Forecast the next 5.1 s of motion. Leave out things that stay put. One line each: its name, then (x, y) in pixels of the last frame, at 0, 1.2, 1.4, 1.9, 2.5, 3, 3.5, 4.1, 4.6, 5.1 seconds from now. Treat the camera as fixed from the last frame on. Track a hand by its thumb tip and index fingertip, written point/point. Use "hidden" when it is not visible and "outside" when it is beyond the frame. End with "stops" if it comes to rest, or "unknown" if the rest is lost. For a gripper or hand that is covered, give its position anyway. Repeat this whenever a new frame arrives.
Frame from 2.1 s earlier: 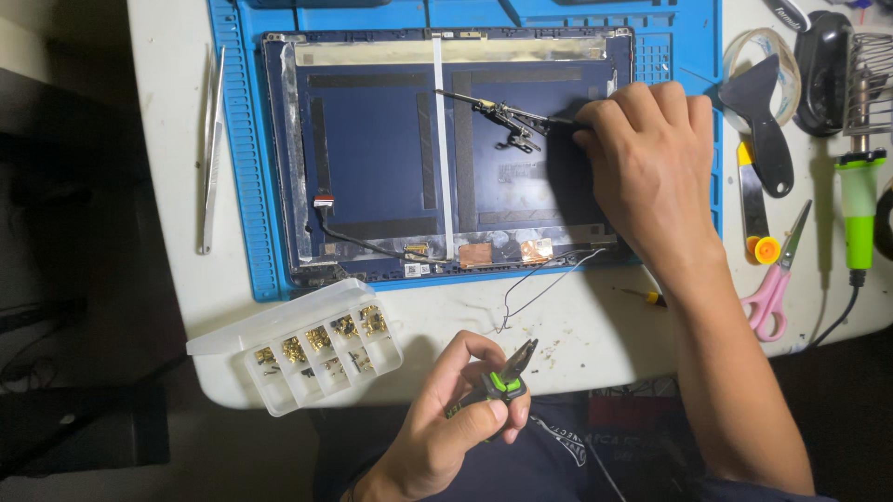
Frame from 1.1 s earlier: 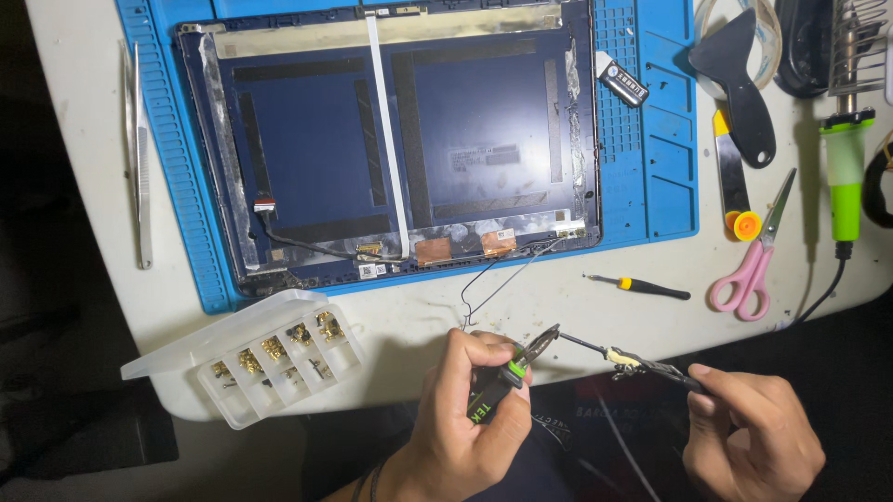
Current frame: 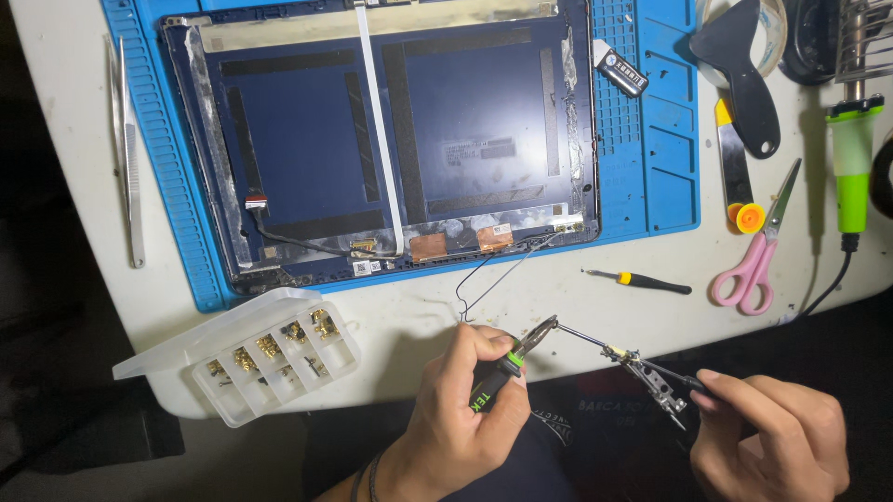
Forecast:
green and black needle-nose pliers: (509, 363) (507, 354) (505, 350) (505, 356) (501, 356) (505, 363) (502, 362) (506, 362) (502, 359) (484, 367)
dark-handled screwdriver with taped magnet: (656, 367) (649, 362) (648, 363) (644, 365) (639, 364) (645, 370) (648, 363) (652, 359) (649, 361) (609, 325)
metal laptop hinge: (656, 386) (651, 335) (648, 334) (649, 337) (660, 366) (664, 390) (628, 381) (634, 312) (640, 361) (566, 342)
left hand: (515, 380)/(499, 362) (510, 377)/(496, 354) (509, 379)/(497, 349) (510, 377)/(497, 352) (505, 377)/(488, 362) (506, 382)/(495, 366) (502, 381)/(490, 361) (504, 380)/(498, 363) (504, 378)/(492, 363) (487, 388)/(472, 365)
right hand: (721, 362)/(712, 376) (693, 366)/(694, 371) (693, 367)/(693, 375) (690, 367)/(693, 375) (694, 401)/(702, 377) (739, 377)/(706, 375) (717, 363)/(682, 366) (715, 359)/(686, 366) (704, 375)/(690, 360) (635, 331)/(636, 324)

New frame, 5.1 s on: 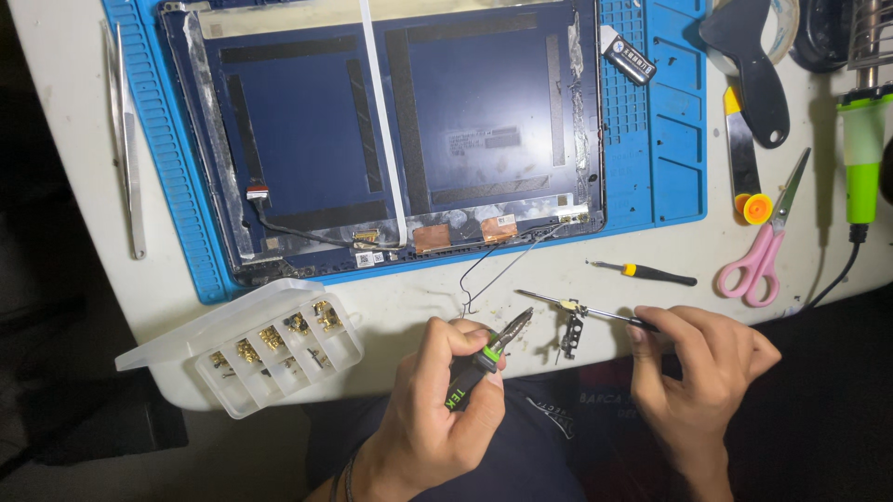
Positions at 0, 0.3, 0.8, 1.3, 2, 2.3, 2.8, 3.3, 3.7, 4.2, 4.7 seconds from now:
green and black needle-nose pliers: (488, 357) (494, 356) (533, 381) (533, 377) (470, 373) (504, 378) (551, 379) (513, 374) (422, 105) (394, 94) (558, 339)
dark-handled screwdriver with taped magnet: (614, 317) (609, 304) (611, 306) (611, 306) (611, 306) (603, 304) (615, 341) (661, 343) (715, 255) (670, 196) (742, 299)
metal laptop hinge: (571, 333) (567, 325) (567, 324) (567, 324) (567, 324) (567, 324) (581, 350) (566, 348) (444, 117) (436, 93) (432, 101)
left hand: (491, 378)/(476, 356) (497, 376)/(481, 358) (522, 404)/(522, 376) (518, 388)/(523, 370) (491, 433)/(509, 346) (536, 411)/(520, 353) (571, 374)/(566, 347) (539, 370)/(526, 341) (419, 134)/(419, 106) (424, 115)/(370, 42) (574, 364)/(576, 344)
right hand: (640, 322)/(642, 315) (635, 315)/(641, 300) (585, 385)/(574, 357) (584, 374)/(582, 354) (645, 239)/(648, 210) (612, 302)/(608, 295) (629, 347)/(623, 343) (660, 352)/(643, 351) (668, 258)/(678, 254) (649, 207)/(648, 212) (623, 309)/(647, 302)

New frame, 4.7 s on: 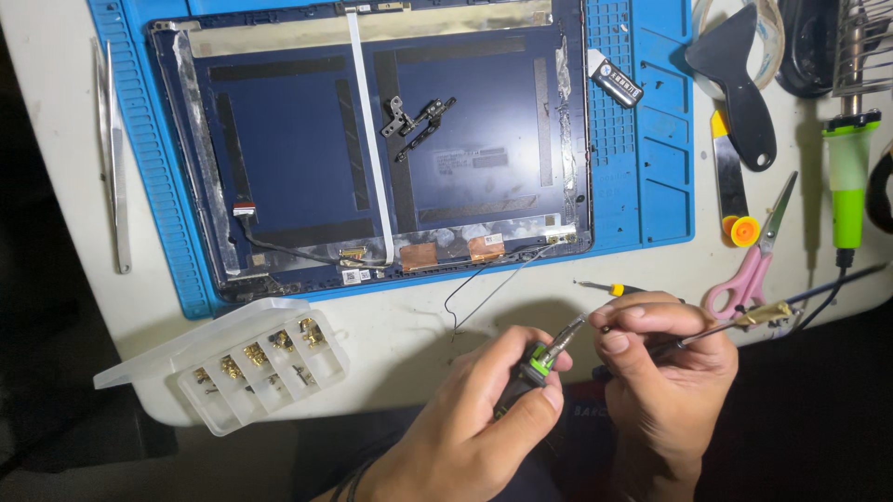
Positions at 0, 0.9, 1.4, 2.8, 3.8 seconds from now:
green and black needle-nose pliers: (539, 363) (525, 389) (527, 410) (493, 383) (488, 372)
dark-handled screwdriver with taped magnet: (719, 329) (712, 383) (699, 349) (660, 400) (638, 394)
left hand: (553, 390)/(558, 368) (527, 413)/(540, 404) (527, 435)/(550, 427) (488, 404)/(500, 375) (479, 398)/(487, 373)
right hand: (606, 332)/(629, 326) (597, 361)/(654, 311) (597, 379)/(639, 301) (685, 401)/(660, 391) (690, 395)/(660, 395)

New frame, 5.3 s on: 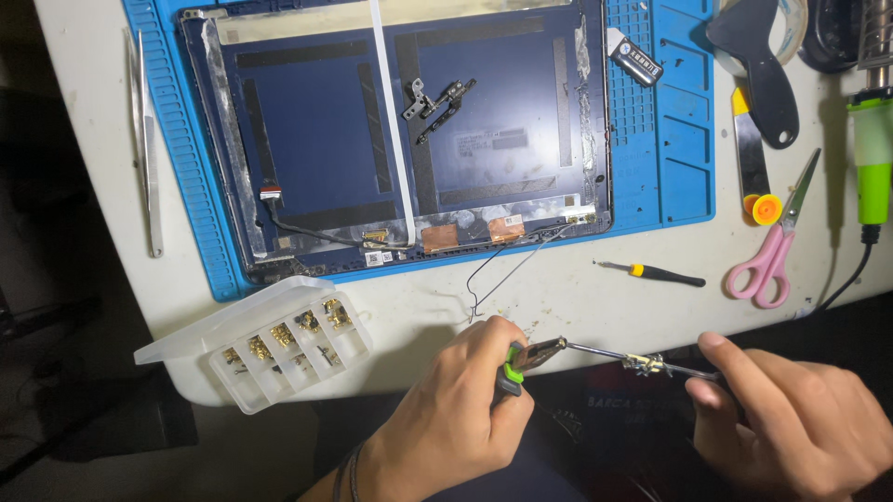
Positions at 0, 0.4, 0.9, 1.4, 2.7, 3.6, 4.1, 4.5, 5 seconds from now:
green and black needle-nose pliers: (513, 367) (517, 373) (534, 387) (540, 383) (538, 409) (540, 410) (533, 383) (540, 388) (542, 390)
dark-handled screwdriver with taped magnet: (677, 368) (683, 371) (680, 330) (659, 315) (699, 357) (683, 354) (692, 344) (740, 369) (738, 387)
left hand: (508, 391)/(515, 363) (511, 396)/(522, 363) (489, 349)/(509, 361) (498, 343)/(514, 353) (562, 381)/(567, 383) (569, 394)/(562, 372) (529, 379)/(546, 342) (534, 397)/(556, 359) (543, 400)/(554, 378)
right hand: (713, 373)/(713, 336) (703, 375)/(687, 352) (612, 386)/(600, 376) (612, 382)/(604, 382) (581, 382)/(598, 366) (567, 382)/(584, 366) (593, 378)/(595, 374) (616, 379)/(619, 379) (609, 384)/(615, 384)

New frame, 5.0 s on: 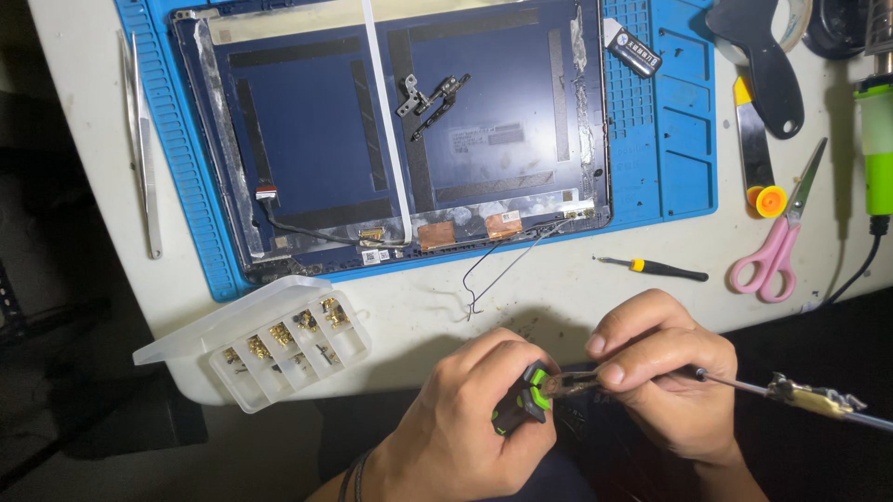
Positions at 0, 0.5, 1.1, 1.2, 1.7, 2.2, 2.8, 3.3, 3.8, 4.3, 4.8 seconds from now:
green and black needle-nose pliers: (537, 389) (538, 398) (494, 357) (499, 360) (501, 360) (497, 357) (502, 361) (508, 362) (506, 358) (508, 352) (495, 358)
dark-handled screwdriver with taped magnet: (737, 385) (720, 371) (656, 378) (647, 379) (656, 384) (655, 373) (670, 367) (676, 368) (668, 357) (666, 349) (613, 305)
left hand: (538, 399)/(549, 377) (555, 410)/(531, 417) (521, 358)/(505, 384) (527, 358)/(506, 387) (523, 360)/(497, 378) (500, 361)/(495, 362) (516, 361)/(500, 372) (526, 363)/(508, 374) (524, 358)/(506, 369) (527, 353)/(509, 369) (503, 390)/(503, 398)
right hand: (605, 383)/(611, 383) (590, 380)/(603, 364) (709, 385)/(675, 358) (700, 387)/(669, 362) (737, 386)/(694, 371) (729, 374)/(707, 387) (724, 400)/(732, 328) (705, 400)/(731, 348) (705, 357)/(726, 358) (691, 356)/(709, 353) (634, 311)/(639, 301)

